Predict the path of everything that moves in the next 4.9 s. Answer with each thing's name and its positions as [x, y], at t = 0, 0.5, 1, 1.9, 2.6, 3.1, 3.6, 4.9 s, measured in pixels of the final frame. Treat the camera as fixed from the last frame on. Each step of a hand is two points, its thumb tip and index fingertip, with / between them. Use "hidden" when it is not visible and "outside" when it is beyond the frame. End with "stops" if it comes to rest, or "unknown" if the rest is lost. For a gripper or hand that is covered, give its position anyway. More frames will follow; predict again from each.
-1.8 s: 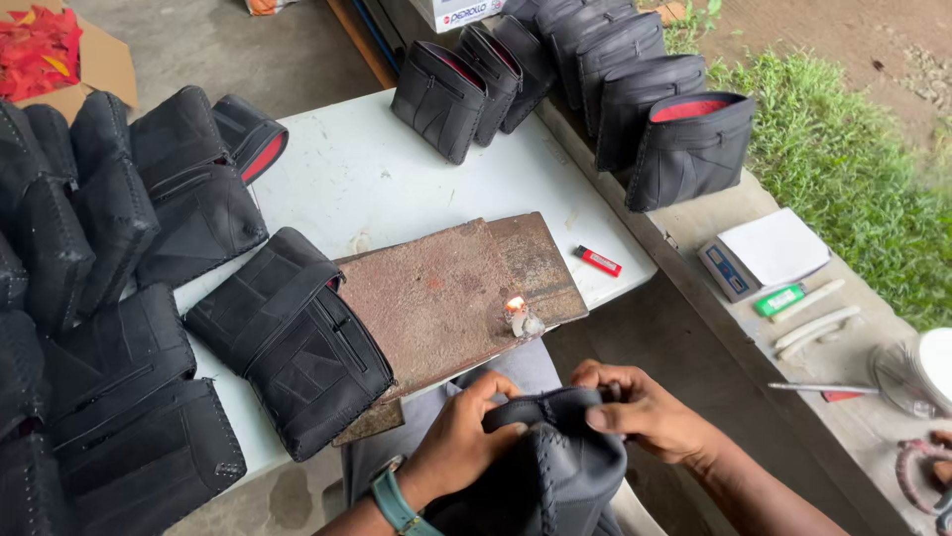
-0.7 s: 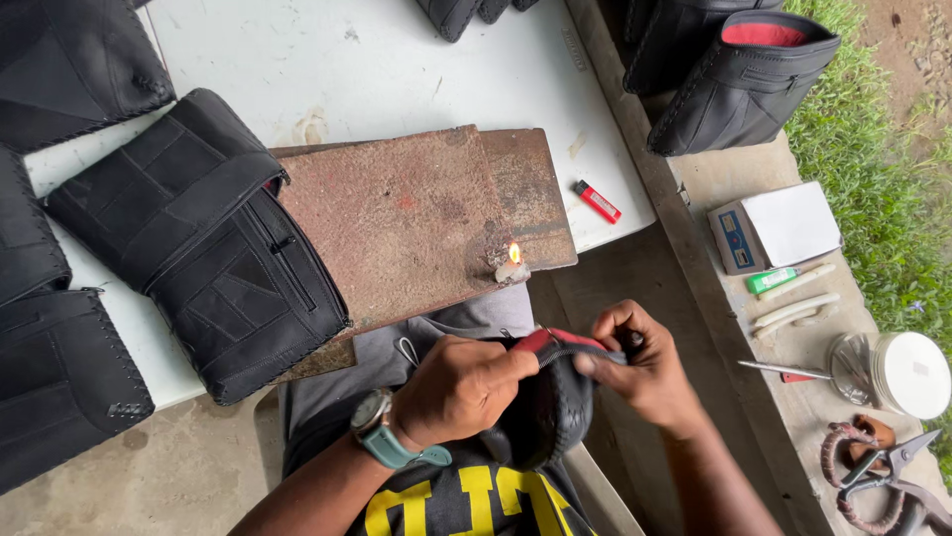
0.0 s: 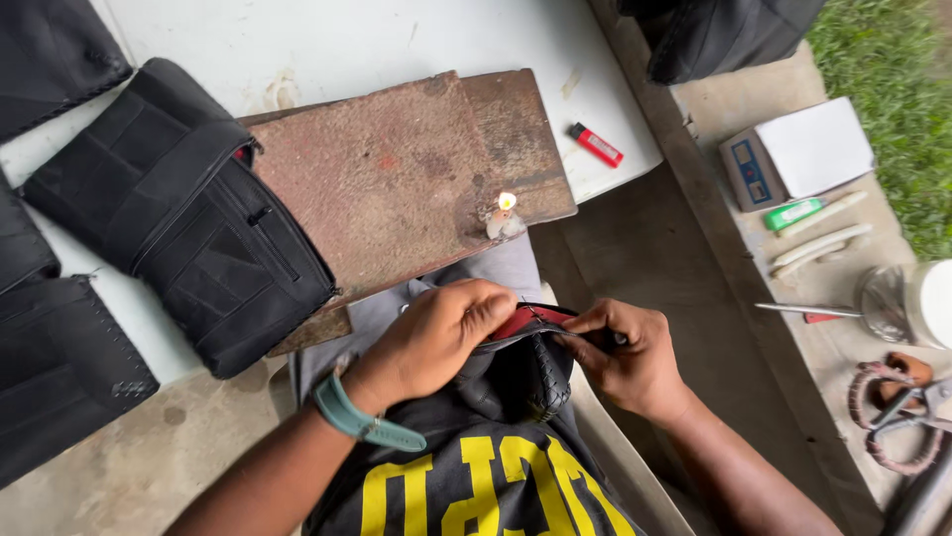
black leather pouch with red lining: [524, 365] [515, 394] [528, 392] [529, 383] [522, 326] [530, 319] [526, 314] [540, 307]
small dark metal rod tool: [610, 339] [591, 366] [587, 313] [579, 297] [599, 293] [612, 290] [608, 281] [619, 263]
left hand: [514, 319]/[514, 317] [529, 351]/[534, 340] [540, 326]/[527, 323] [509, 359]/[515, 336] [479, 304]/[484, 292] [492, 280]/[491, 271] [490, 262]/[486, 260] [495, 268]/[492, 264]
right hand: [564, 341]/[572, 335] [545, 366]/[556, 357] [546, 349]/[534, 334] [533, 320]/[543, 318] [580, 309]/[586, 279] [565, 293]/[591, 299] [558, 290]/[581, 294] [571, 273]/[585, 267]

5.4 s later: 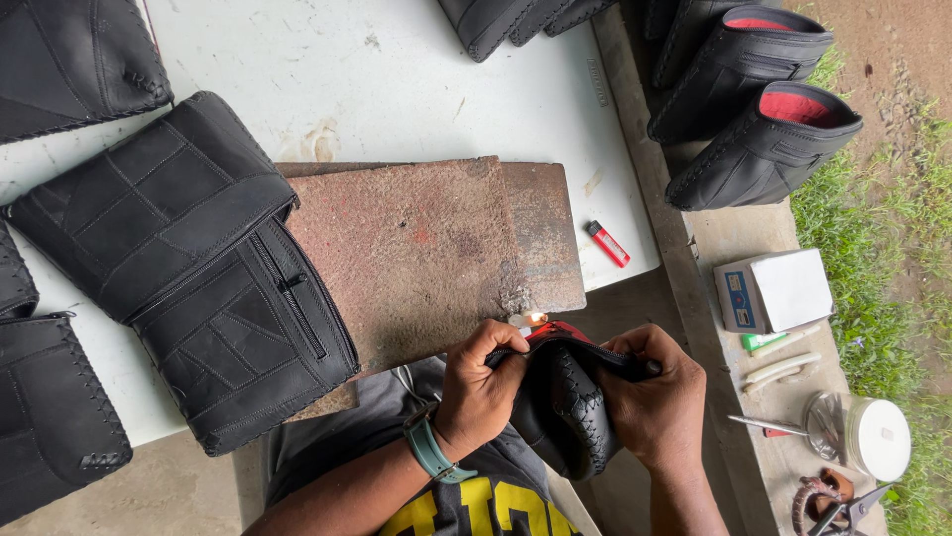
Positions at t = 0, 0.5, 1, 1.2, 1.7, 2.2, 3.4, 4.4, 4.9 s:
black leather pouch with red lining: [567, 399] [571, 396] [573, 396] [572, 395] [573, 395] [573, 394] [579, 396] [584, 501] [614, 519]
small dark metal rod tool: [650, 368] [656, 363] [654, 358] [654, 355] [653, 351] [653, 352] [652, 350] [667, 490] [803, 465]
left hand: [520, 352]/[521, 350] [527, 354]/[524, 349] [531, 357]/[524, 351] [532, 356]/[524, 352] [532, 356]/[523, 351] [534, 357]/[523, 354] [535, 366]/[527, 358] [557, 519]/[584, 528] outside
right hand: [590, 358]/[614, 359] [597, 354]/[618, 350] [597, 352]/[619, 347] [596, 350]/[619, 345] [596, 348]/[618, 341] [595, 349]/[617, 339] [605, 361]/[626, 335] [646, 489]/[683, 492] [805, 455]/[821, 444]

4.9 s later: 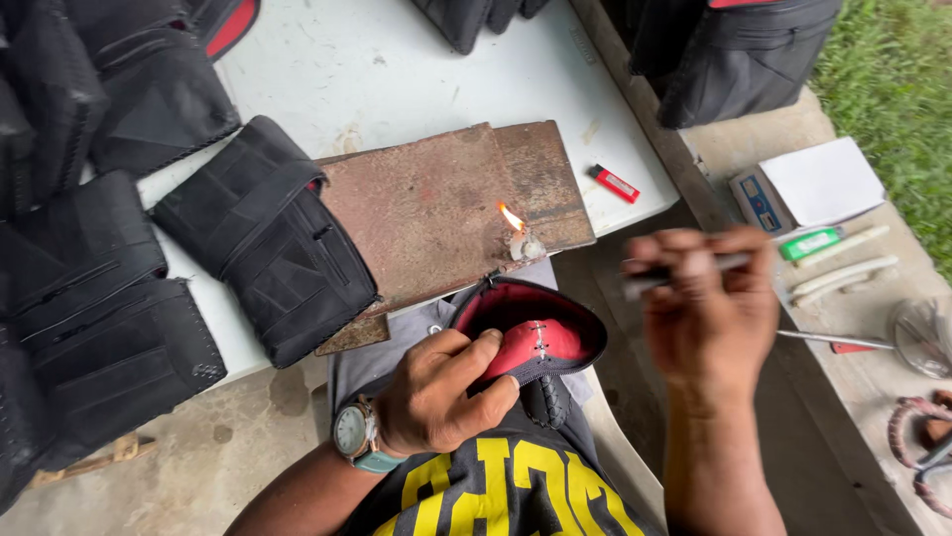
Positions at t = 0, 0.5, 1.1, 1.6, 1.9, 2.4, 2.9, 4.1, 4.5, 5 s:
black leather pouch with red lining: [531, 342] [512, 343] [532, 452] [573, 490] [575, 465] [772, 279] [927, 82] [753, 134] stops
black leather pouch with red lining: [302, 283] [302, 283] [302, 283] [302, 283] [302, 283] [302, 283] [302, 283] [302, 283] [302, 283] [335, 337]
black leather pouch with red lining: [235, 194] [235, 194] [235, 194] [235, 194] [235, 194] hidden hidden [307, 132] [244, 150] [232, 188]
small white and blue box: [808, 186] [808, 186] [808, 186] [808, 186] [808, 186] [808, 186] [764, 229] hidden hidden [789, 243]
small dark metal rod tool: [684, 274] [582, 349] [628, 449] [752, 373] [847, 314] outside hidden hidden hidden hidden
left hand: [502, 384]/[506, 378] [506, 402]/[510, 394] [468, 445]/[486, 406] [515, 460]/[528, 449] [531, 523]/[522, 507] [699, 294]/[705, 267] [922, 2]/outside [341, 173]/[303, 86] [312, 188]/[275, 127] [278, 171]/[272, 186]
right hand: [678, 262]/[698, 255] [576, 349]/[613, 345] [586, 486]/[591, 436] outside/[654, 496] [651, 534]/[657, 473] [849, 252]/[898, 154] [720, 239]/[758, 192] unknown

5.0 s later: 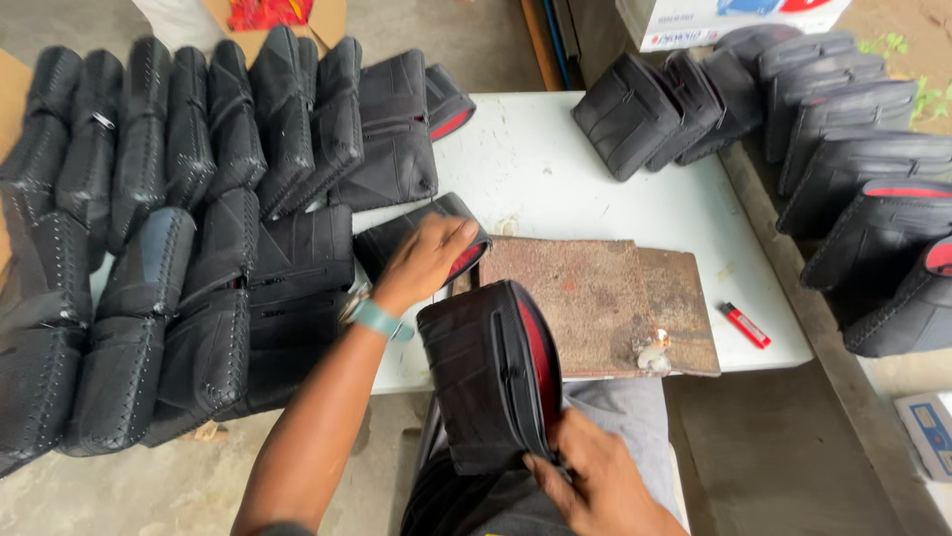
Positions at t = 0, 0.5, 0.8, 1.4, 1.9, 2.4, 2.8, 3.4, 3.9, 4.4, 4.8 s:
black leather pouch with red lining: [491, 380] [513, 475] [715, 526] [667, 529] [685, 500] [675, 441] [665, 431] [671, 423] [766, 444] [775, 442] [821, 449]
small dark metal rod tool: hidden hidden hidden hidden hidden [755, 471] [737, 475] [738, 491] [850, 529] outside outside
left hand: [474, 239]/[457, 249] [568, 450]/[554, 401] [679, 515]/[668, 483] [635, 479]/[627, 467] [639, 455]/[639, 432] [657, 414]/[665, 408] [644, 456]/[651, 449] [656, 471]/[664, 465] [735, 486]/[756, 463] [751, 473]/[749, 475] [760, 494]/[737, 487]
right hand: [539, 463]/[559, 453] [565, 452]/[567, 434] [744, 471]/[726, 461] [691, 504]/[681, 476] [709, 462]/[711, 450] [716, 451]/[729, 444] [685, 460]/[714, 454] [702, 482]/[716, 436] [801, 505]/[828, 495] [800, 535]/[822, 524] [886, 528]/outside

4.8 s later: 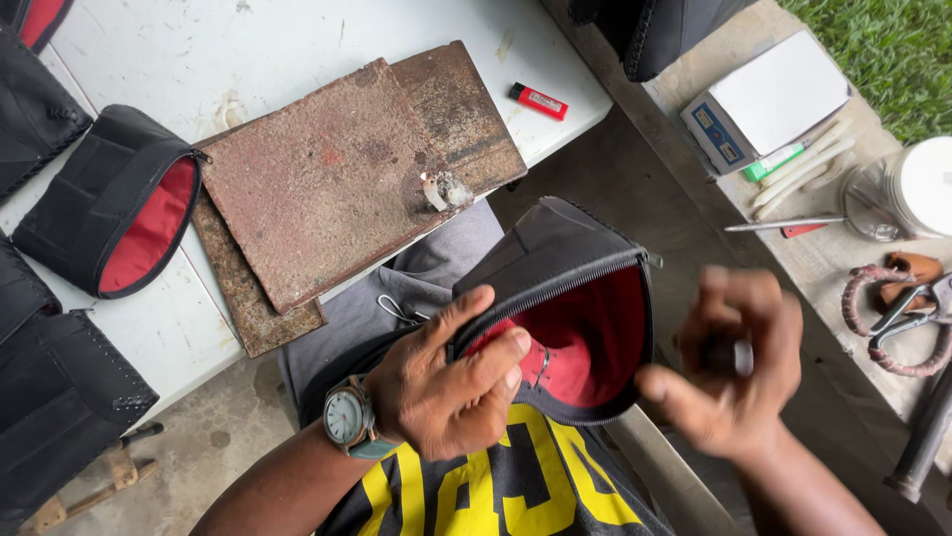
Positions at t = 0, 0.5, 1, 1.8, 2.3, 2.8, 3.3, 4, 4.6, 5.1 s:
black leather pouch with red lining: [562, 310] [584, 242] [579, 249] [537, 347] [521, 363] [497, 366] [510, 347] [487, 397] [499, 318] [505, 326]
small dark metal rod tool: [732, 357] [713, 298] [703, 303] hidden hidden hidden hidden hidden hidden hidden
left hand: [518, 378]/[493, 383] [535, 354]/[561, 350] [540, 351]/[559, 342] [506, 330]/[505, 310] [501, 333]/[502, 317] [458, 369]/[464, 328] [455, 429]/[435, 393] [430, 419]/[426, 418] [489, 388]/[487, 344] [489, 408]/[509, 373]
right hand: [627, 372]/[698, 292] [679, 272]/[710, 241] [661, 276]/[685, 213] [539, 288]/[513, 294] [553, 359]/[544, 330] [525, 386]/[518, 356] [556, 311]/[564, 306] [517, 419]/[518, 388] [532, 297]/[533, 285] [532, 291]/[531, 292]

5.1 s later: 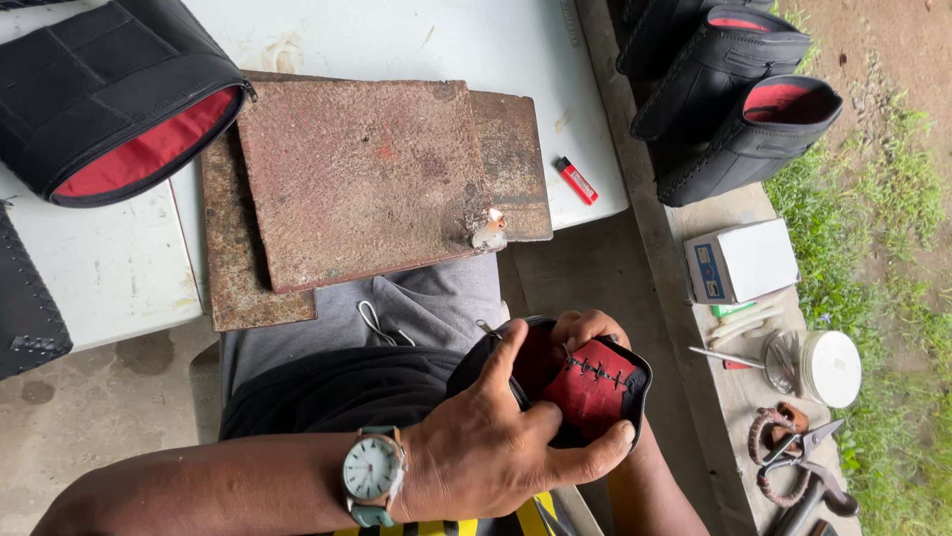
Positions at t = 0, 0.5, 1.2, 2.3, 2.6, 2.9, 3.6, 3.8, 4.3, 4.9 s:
black leather pouch with red lining: [573, 380] [541, 346] [512, 328] [544, 272] [544, 267] [545, 262] [543, 260] stops
left hand: [557, 462]/[622, 438] [557, 395]/[543, 336] [520, 364]/[489, 335] [544, 275]/[528, 268] [541, 269]/[527, 268] [538, 265]/[524, 266] stops
right hand: [588, 350]/[579, 349] [554, 321]/[552, 308] [523, 324]/[528, 315] [551, 273]/[559, 255] [554, 265]/[563, 248] [552, 257]/[561, 243] [551, 250]/[556, 240] [548, 249]/[554, 240] [541, 250]/[548, 238] [549, 245]/[554, 235]

